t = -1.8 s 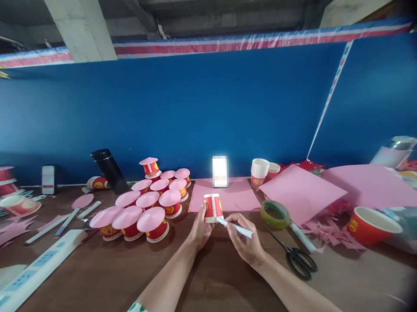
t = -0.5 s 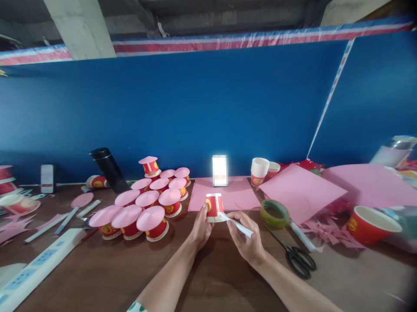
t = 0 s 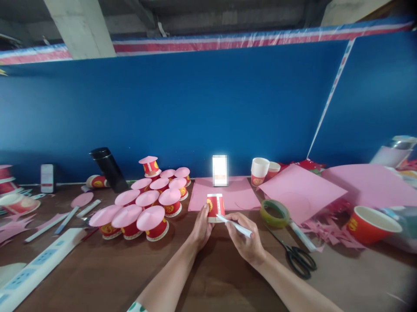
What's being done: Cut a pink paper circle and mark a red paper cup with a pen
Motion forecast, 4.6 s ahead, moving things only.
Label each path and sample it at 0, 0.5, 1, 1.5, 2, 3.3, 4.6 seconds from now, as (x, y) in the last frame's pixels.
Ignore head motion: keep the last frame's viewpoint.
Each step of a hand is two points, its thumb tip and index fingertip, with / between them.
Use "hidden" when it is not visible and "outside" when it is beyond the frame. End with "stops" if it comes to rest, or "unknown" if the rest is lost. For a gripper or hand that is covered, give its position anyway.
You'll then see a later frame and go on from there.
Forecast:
white marker pen: (235, 225) (237, 224) (242, 218) (240, 217) (235, 218) stops
right hand: (230, 223)/(225, 222) (231, 221)/(228, 221) (236, 216)/(233, 211) (235, 213)/(232, 202) (231, 215)/(229, 204) (228, 214)/(226, 205) (227, 217)/(223, 206)

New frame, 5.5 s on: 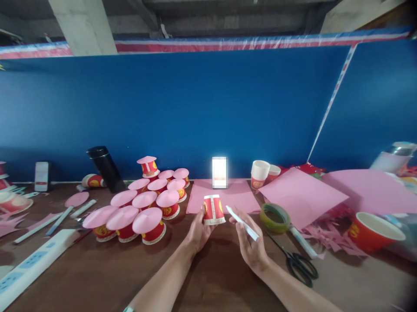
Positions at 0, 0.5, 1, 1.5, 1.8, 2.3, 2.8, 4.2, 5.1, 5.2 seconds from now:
right hand: (240, 223)/(232, 213) (234, 229)/(230, 224) (234, 228)/(229, 223) (234, 227)/(229, 222) (234, 228)/(228, 223) (234, 227)/(229, 222) (235, 227)/(229, 222) (233, 229)/(229, 228) (235, 224)/(232, 223) (235, 224)/(232, 222)

